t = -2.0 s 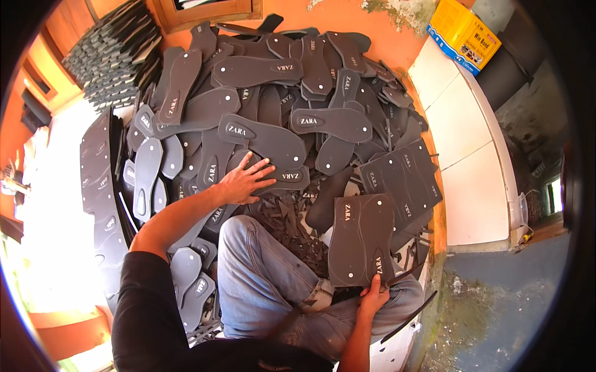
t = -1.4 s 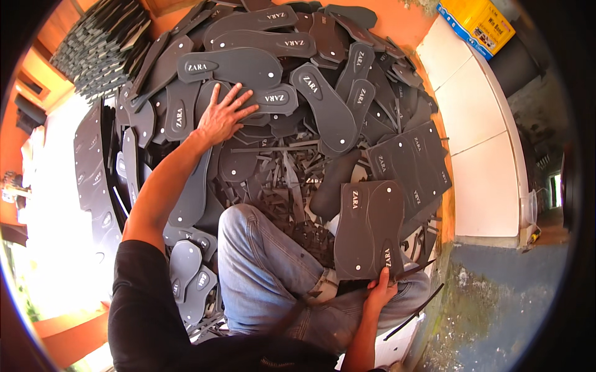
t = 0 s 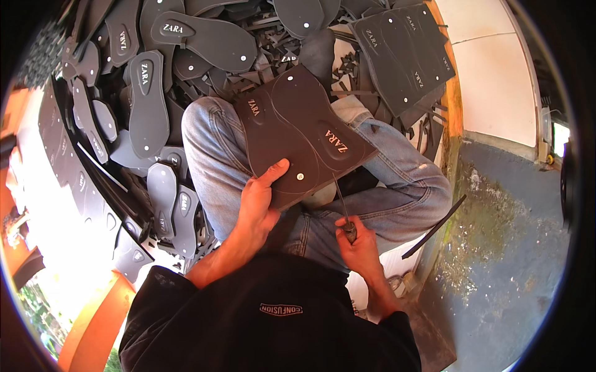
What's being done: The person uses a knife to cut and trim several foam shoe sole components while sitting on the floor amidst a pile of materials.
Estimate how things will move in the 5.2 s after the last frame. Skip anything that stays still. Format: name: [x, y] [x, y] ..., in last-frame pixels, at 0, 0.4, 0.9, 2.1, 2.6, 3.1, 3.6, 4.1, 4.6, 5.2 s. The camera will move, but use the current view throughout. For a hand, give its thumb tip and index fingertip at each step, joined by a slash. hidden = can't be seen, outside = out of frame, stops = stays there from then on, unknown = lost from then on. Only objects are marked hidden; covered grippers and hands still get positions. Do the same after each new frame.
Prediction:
knife: [344, 208] [342, 207] [336, 205] [298, 136] hidden hidden hidden hidden [361, 82] [400, 118]
black foam ZARA sole piece: [298, 139] [296, 139] [296, 138] [287, 139] [280, 141] [281, 140] [284, 136] [260, 172] [260, 178] [296, 148]
left hand: [285, 162]/[288, 157] [285, 162]/[291, 159] [285, 166]/[287, 159] [282, 167]/[285, 163] [280, 168]/[286, 165] [284, 165]/[289, 165] [295, 156]/[303, 161] [254, 207]/[265, 192] [218, 181]/[245, 179] [201, 123]/[237, 126]
right hand: [339, 231]/[341, 226] [341, 228]/[339, 226] [332, 219]/[333, 220] [311, 183]/[311, 162] [304, 161]/[302, 143] [293, 149]/[295, 134] [285, 137]/[290, 128] [271, 106]/[274, 109] [338, 101]/[329, 109] [375, 133]/[367, 127]

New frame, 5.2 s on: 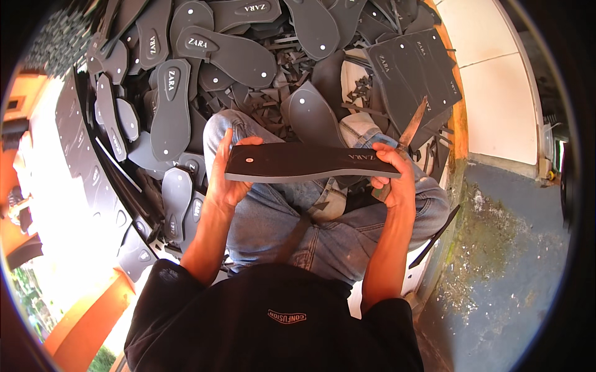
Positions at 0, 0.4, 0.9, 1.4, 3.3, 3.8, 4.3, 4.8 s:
knife: [407, 138] [400, 144] [351, 195] [337, 216] [374, 208] [376, 176] [362, 181] [360, 172]
black foam ZARA sole piece: [310, 162] [292, 156] [282, 170] [284, 233] [315, 152] [309, 149] [314, 119] [310, 129]
left hand: [223, 132]/[256, 138] [214, 124]/[238, 118] [247, 128]/[251, 124] [289, 176]/[289, 178] [344, 172]/[350, 179] [338, 166]/[340, 172] [348, 122]/[347, 133] [342, 146]/[340, 152]
right hand: [383, 151]/[376, 146] [364, 169]/[369, 159] [335, 214]/[340, 222] [331, 218]/[341, 228] [365, 211]/[369, 228] [365, 176]/[369, 187] [354, 183]/[358, 196] [352, 165]/[356, 177]

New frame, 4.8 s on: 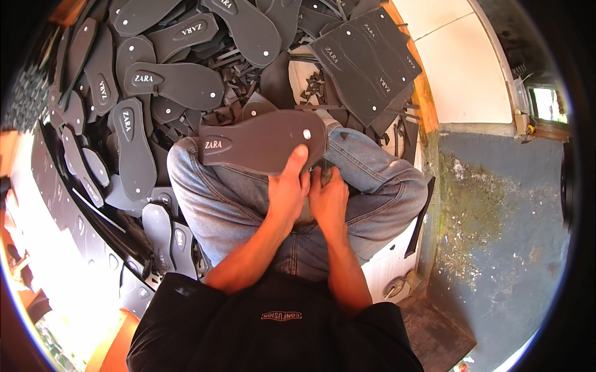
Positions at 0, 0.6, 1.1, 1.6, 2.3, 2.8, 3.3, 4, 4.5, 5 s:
knife: [326, 171] [319, 212] [311, 225] [339, 179] [342, 217] [330, 208] [348, 172] [352, 180] [321, 222] [313, 181]
black foam ZARA sole piece: [264, 142] [252, 214] [259, 255] [245, 223] [261, 174] [262, 179] [256, 104] hidden hidden hidden
black foam ZARA sole piece: [259, 103] [259, 103] [259, 103] [259, 103] [259, 103] [259, 103] [259, 103] [253, 143] [268, 247] [277, 246]
left hand: [298, 152]/[299, 158] [208, 162]/[217, 165] [261, 185]/[261, 197] [206, 170]/[213, 170] [301, 201]/[303, 194] [299, 210]/[301, 205] [272, 158]/[267, 151] [224, 97]/[221, 92] [272, 188]/[268, 188] [291, 198]/[287, 198]
right hand: [316, 166]/[323, 176] [302, 238]/[310, 240] [303, 226]/[316, 233] [318, 178]/[325, 190] [334, 224]/[343, 238] [328, 219]/[335, 227] [332, 189]/[336, 199] [329, 195]/[332, 206] [316, 226]/[329, 236] [303, 183]/[307, 183]

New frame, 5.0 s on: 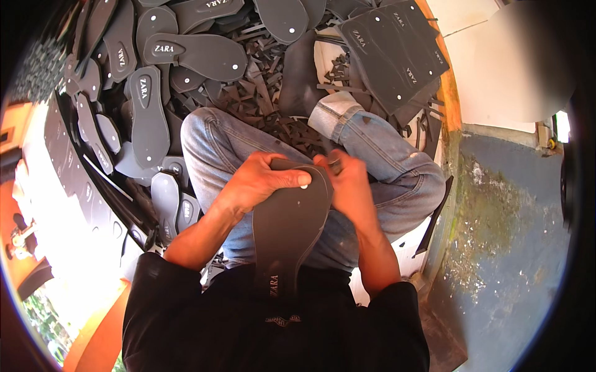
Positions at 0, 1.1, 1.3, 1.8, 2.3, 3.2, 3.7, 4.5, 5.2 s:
knife: [332, 163] [363, 197] [348, 185] [338, 180] [327, 203] [375, 146] [359, 195] [373, 156] [374, 157]
black foam ZARA sole piece: [287, 226] [292, 141] [284, 152] [276, 186] [272, 222] [272, 135] [286, 145] [281, 123] hidden
left hand: [308, 177]/[303, 177] [322, 159]/[326, 166] [314, 177]/[316, 180] [249, 151]/[259, 151] [269, 154]/[276, 160] [319, 167]/[323, 172] [323, 164]/[326, 177] [310, 158]/[305, 158] [372, 75]/[359, 76]
right hand: [321, 163]/[326, 164] [354, 204]/[362, 220] [346, 191]/[353, 201] [313, 211]/[316, 217] [317, 204]/[329, 216] [336, 162]/[336, 177] [351, 203]/[359, 219] [354, 173]/[356, 184] [355, 164]/[353, 177]

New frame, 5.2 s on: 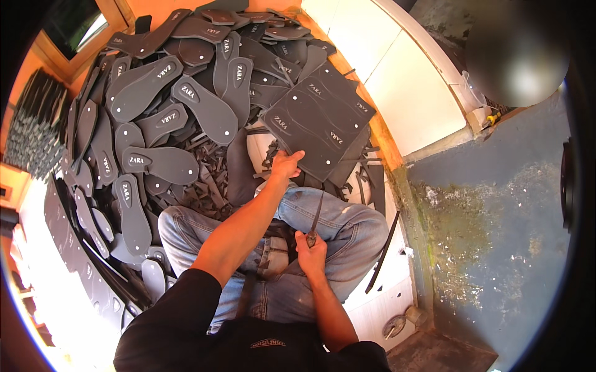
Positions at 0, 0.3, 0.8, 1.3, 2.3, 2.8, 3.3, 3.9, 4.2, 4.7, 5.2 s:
knife: [316, 221] [346, 234] [313, 243] [306, 264] [294, 285] [289, 286] [269, 250] [250, 233] hidden hidden hidden
large black foam sheet with sole outlines: [319, 119] [297, 130] [242, 188] [249, 208] [243, 220] stops
left hand: [302, 150]/[294, 154] [257, 156]/[260, 151] [228, 239]/[231, 229] [226, 250]/[233, 243] [224, 265]/[232, 259] [222, 266]/[232, 260] [222, 267]/[232, 261] [223, 268]/[232, 262] [225, 269]/[233, 262] [224, 270]/[234, 262] [228, 268]/[237, 263]
right hand: [300, 232]/[302, 243] [321, 231]/[318, 243] [293, 255]/[297, 263] [293, 280]/[307, 290] [287, 295]/[296, 303] [281, 286]/[288, 293] [275, 281]/[276, 274] [269, 275]/[269, 260] [264, 265]/[263, 250] [256, 251]/[259, 237] [249, 246]/[255, 234]

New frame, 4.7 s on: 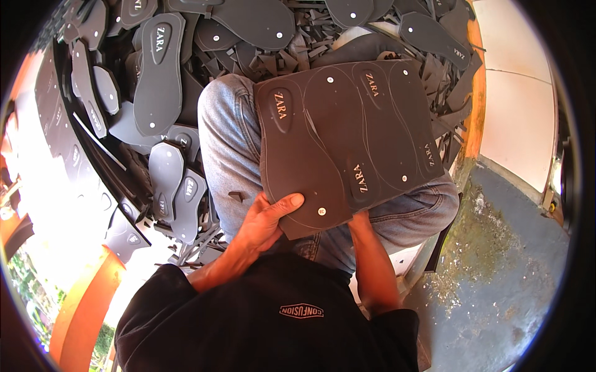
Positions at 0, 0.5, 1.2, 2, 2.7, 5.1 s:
knife: hidden hidden [304, 74] [411, 170] [374, 201] [402, 133]
large black foam sheet with sole outlines: [347, 142] [349, 142] [355, 132] [393, 111] stops
black foam ZARA sole piece: hidden hidden hidden [279, 150] [287, 149] [327, 226]
left hand: [298, 196]/[307, 184] [304, 195]/[313, 188] [313, 194]/[322, 186] [158, 154]/[209, 122] [225, 107]/[239, 96] [359, 169]/[359, 174]
right hand: [322, 168]/[329, 153] [313, 158]/[323, 146] [315, 132]/[325, 124] [366, 185]/[366, 184] [338, 220]/[342, 222] [374, 170]/[372, 174]

